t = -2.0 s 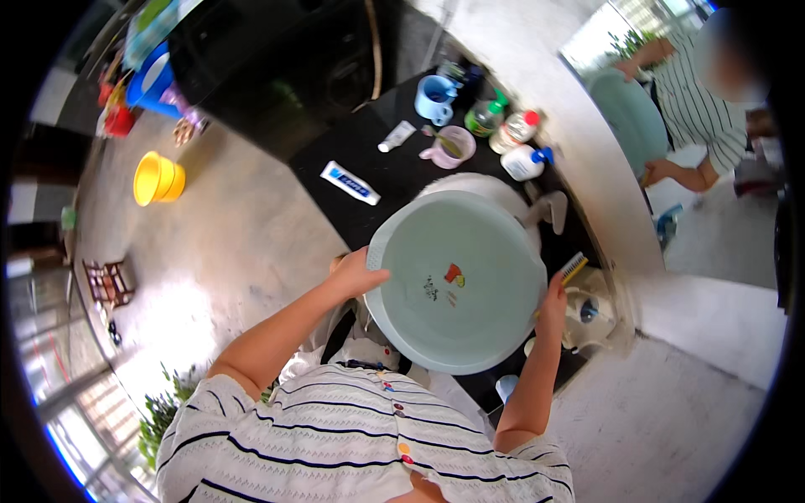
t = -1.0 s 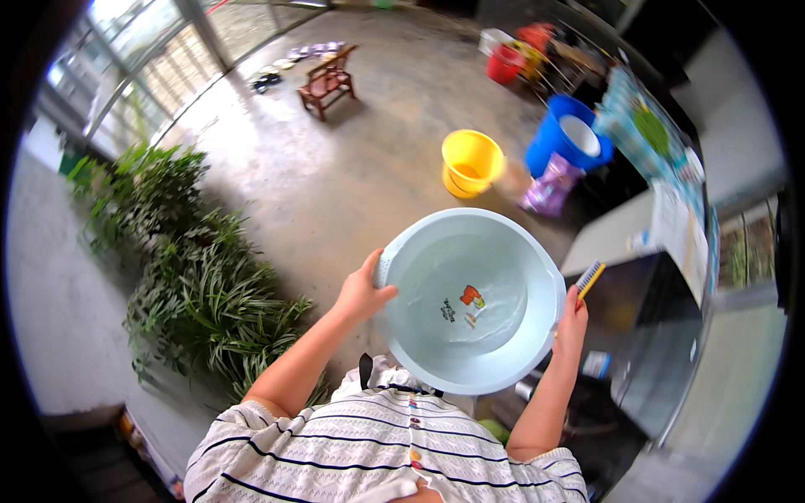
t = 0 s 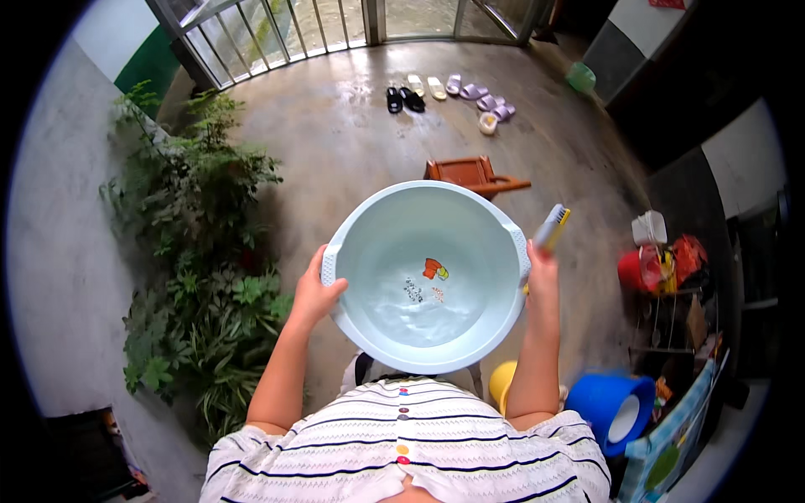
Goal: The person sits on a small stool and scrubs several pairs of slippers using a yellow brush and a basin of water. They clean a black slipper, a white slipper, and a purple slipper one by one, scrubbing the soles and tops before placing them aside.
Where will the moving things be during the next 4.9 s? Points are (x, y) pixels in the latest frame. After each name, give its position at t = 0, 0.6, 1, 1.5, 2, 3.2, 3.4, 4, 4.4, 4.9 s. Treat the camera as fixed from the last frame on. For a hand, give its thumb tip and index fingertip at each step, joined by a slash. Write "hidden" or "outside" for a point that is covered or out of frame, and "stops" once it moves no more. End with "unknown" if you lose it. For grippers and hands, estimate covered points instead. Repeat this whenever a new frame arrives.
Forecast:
light blue plastic basin: (425, 277) (422, 89) (427, 61) (443, 63) (448, 108) (448, 117) (446, 110) stops
yellow scrub brush: (550, 233) (512, 84) (500, 62) (500, 69) (487, 107) (489, 118) (483, 111) (458, 116) (453, 119) (460, 98)
black slipper: (411, 99) (411, 99) (411, 99) (411, 99) (411, 99) (408, 100) (406, 99) (447, 104) (441, 120) (447, 109)
left hand: (343, 281)/(325, 245) (369, 85)/(360, 69) (383, 53)/(377, 45) (407, 59)/(402, 55) (419, 107)/(413, 105) (412, 105)/(406, 99) (410, 104)/(405, 103) (448, 112)/(448, 109) (450, 126)/(446, 125) (448, 108)/(449, 110)
right hand: (529, 242)/(524, 245) (495, 87)/(494, 94) (487, 63)/(486, 68) (490, 71)/(490, 75) (481, 109)/(483, 112) (484, 121)/(486, 122) (482, 115)/(485, 112) (459, 119)/(462, 115) (456, 127)/(454, 118) (463, 102)/(462, 97)

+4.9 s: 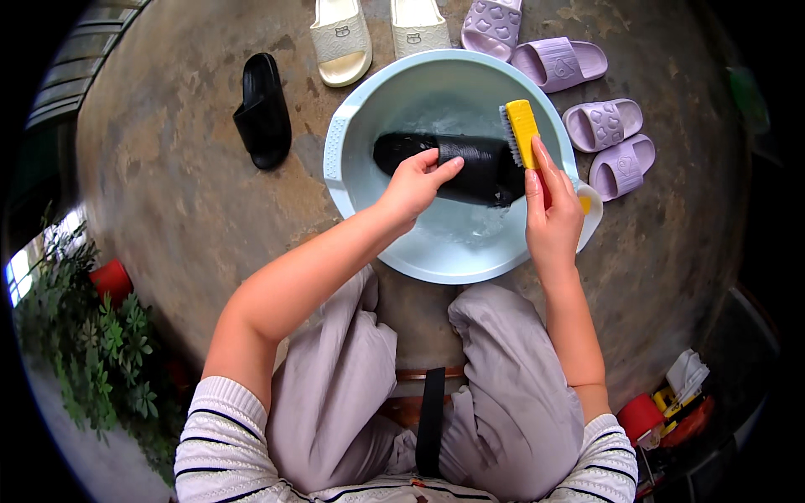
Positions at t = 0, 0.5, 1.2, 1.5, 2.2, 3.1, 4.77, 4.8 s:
yellow scrub brush: (523, 142) (450, 142) (504, 140) (472, 146) (455, 144) (492, 148) (494, 203) (502, 206)
black slipper: (453, 169) (450, 126) (434, 149) (428, 148) (440, 144) (429, 160) (455, 159) (451, 160)
left hand: (460, 160)/(465, 158) (423, 126)/(431, 126) (410, 130)/(422, 135) (430, 135)/(420, 127) (434, 137)/(440, 135) (434, 220)/(455, 159) (473, 186)/(458, 122) (467, 186)/(452, 123)
right hand: (530, 174)/(534, 139) (460, 178)/(448, 150) (503, 161)/(522, 129) (479, 172)/(480, 135) (460, 172)/(461, 139) (492, 172)/(493, 145) (513, 226)/(511, 203) (522, 232)/(519, 208)

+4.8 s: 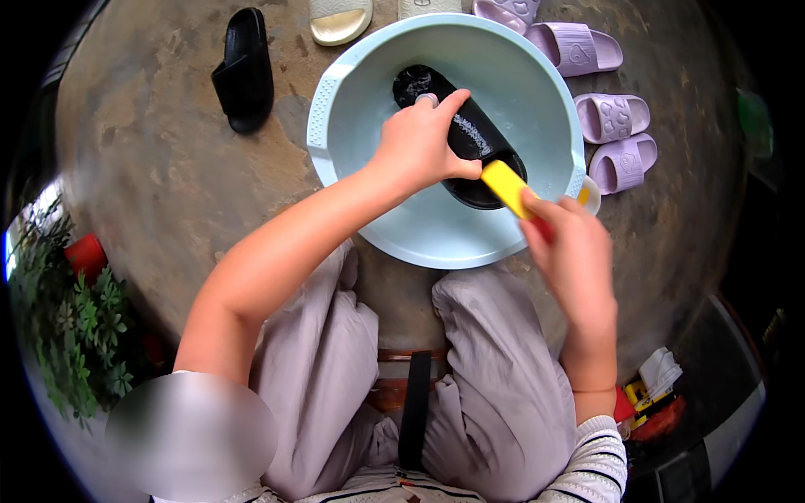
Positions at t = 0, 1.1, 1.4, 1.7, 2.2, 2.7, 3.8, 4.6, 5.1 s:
yellow scrub brush: (511, 192) (529, 180) (583, 165) (552, 129) (516, 139) (490, 126) (470, 158) (534, 118) (483, 122)
black slipper: (460, 136) (471, 135) (487, 137) (455, 123) (408, 131) (388, 132) (381, 135) (444, 150) (408, 131)
left hand: (473, 166)/(464, 95) (451, 161)/(502, 125) (492, 177)/(516, 98) (461, 162)/(458, 78) (425, 159)/(454, 97) (408, 163)/(439, 101) (386, 171)/(420, 108) (416, 173)/(441, 98) (375, 151)/(388, 119)
right hand: (530, 224)/(529, 198) (528, 198)/(534, 174) (584, 200)/(595, 172) (545, 155)/(555, 136) (511, 159)/(517, 140) (492, 162)/(487, 135) (477, 180)/(464, 155) (483, 153)/(532, 121) (483, 145)/(483, 128)

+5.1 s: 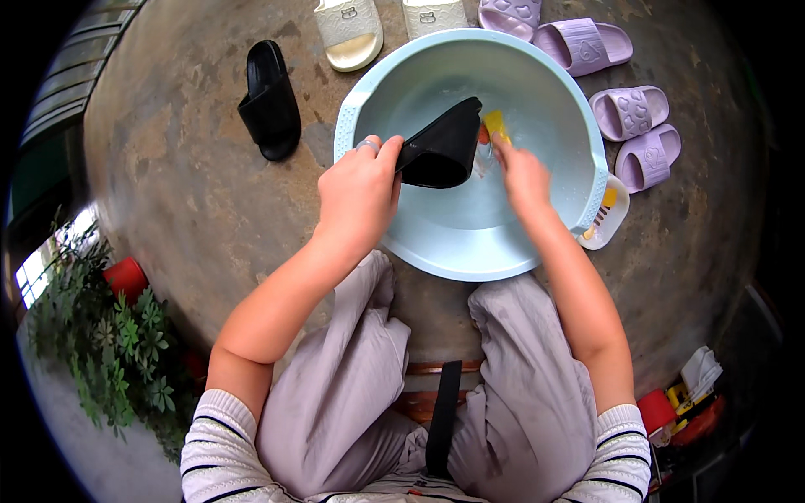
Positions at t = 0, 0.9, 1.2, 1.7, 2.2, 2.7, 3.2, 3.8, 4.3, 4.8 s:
yellow scrub brush: (498, 131) (455, 138) (450, 128) (472, 130) (486, 142) (505, 115) (484, 123) (483, 142) (478, 134) (405, 158)
black slipper: (421, 151) (425, 145) (421, 139) (433, 149) (430, 137) (438, 148) (435, 150) (410, 144) (420, 141) (423, 134)
left hand: (393, 173)/(401, 142) (403, 164)/(401, 144) (401, 162)/(397, 141) (407, 164)/(405, 147) (403, 158)/(396, 139) (411, 167)/(405, 151) (394, 182)/(395, 166) (384, 192)/(408, 173) (412, 198)/(412, 196) (387, 189)/(392, 186)
right hand: (501, 154)/(499, 137) (464, 168)/(470, 132) (463, 148)/(467, 122) (479, 156)/(484, 125) (488, 166)/(485, 139) (497, 142)/(495, 116) (485, 156)/(482, 128) (499, 160)/(494, 140) (478, 165)/(470, 143) (430, 186)/(413, 160)

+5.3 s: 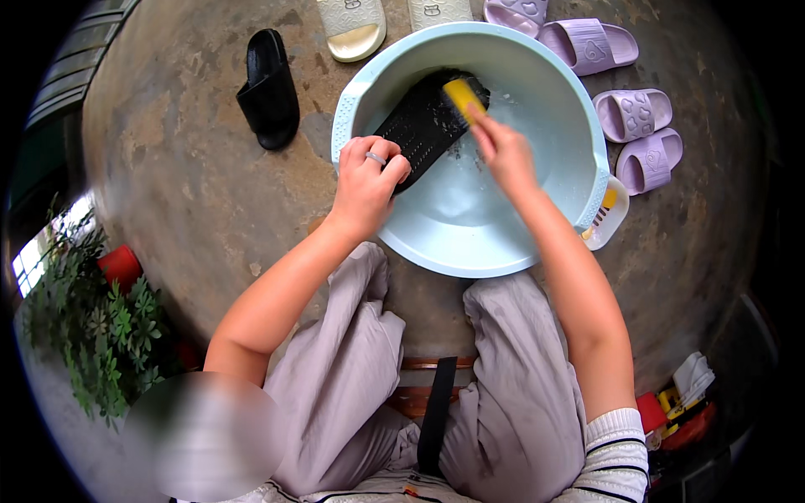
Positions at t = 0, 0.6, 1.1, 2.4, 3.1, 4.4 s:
yellow scrub brush: (467, 103) (434, 123) (497, 109) (521, 119) (508, 138) (473, 129)
black slipper: (425, 127) (438, 126) (449, 130) (442, 136) (434, 150) (473, 150)
left hand: (391, 178)/(396, 175) (397, 173)/(432, 141) (432, 187)/(416, 116) (402, 171)/(433, 154) (414, 185)/(432, 173) (462, 213)/(464, 214)
right hand: (476, 131)/(471, 110) (453, 150)/(444, 127) (499, 129)/(502, 104) (529, 131)/(527, 117) (510, 160)/(509, 138) (476, 138)/(481, 122)

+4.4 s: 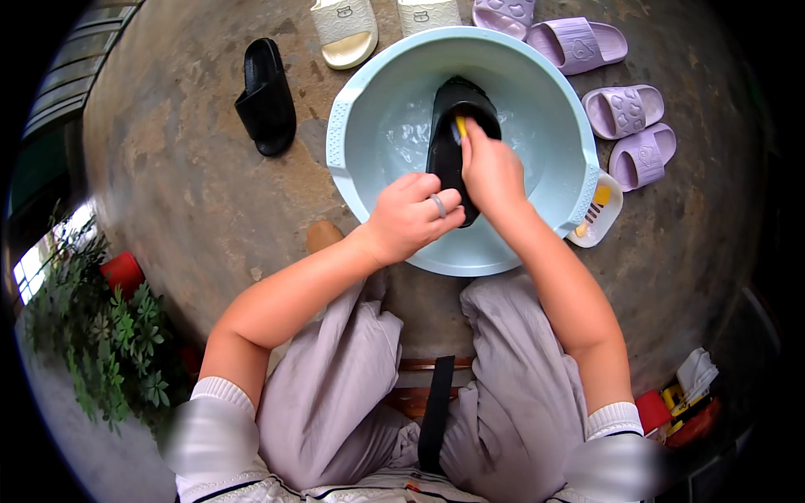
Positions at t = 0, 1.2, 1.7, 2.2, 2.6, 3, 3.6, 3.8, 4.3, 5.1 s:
yellow scrub brush: (462, 131) (491, 128) (442, 122) (485, 135) (419, 158) (481, 117) (522, 106) (557, 105) (454, 92) (499, 122)
black slipper: (460, 151) (404, 134) (396, 118) (405, 123) (437, 146) (422, 157) (412, 173) (422, 166) (316, 145) (231, 193)
left hand: (453, 212)/(454, 213) (424, 150)/(419, 122) (418, 136)/(409, 108) (381, 157)/(353, 150) (398, 165)/(398, 153) (379, 195)/(379, 165) (344, 227)/(365, 220) (348, 216)/(356, 188) (366, 185)/(299, 117) (264, 153)/(228, 119)
right hand: (464, 139)/(470, 123) (501, 152)/(499, 127) (464, 166)/(461, 122) (498, 153)/(498, 134) (440, 193)/(431, 162) (486, 152)/(486, 121) (525, 128)/(524, 112) (539, 144)/(558, 110) (427, 152)/(461, 99) (496, 149)/(504, 130)

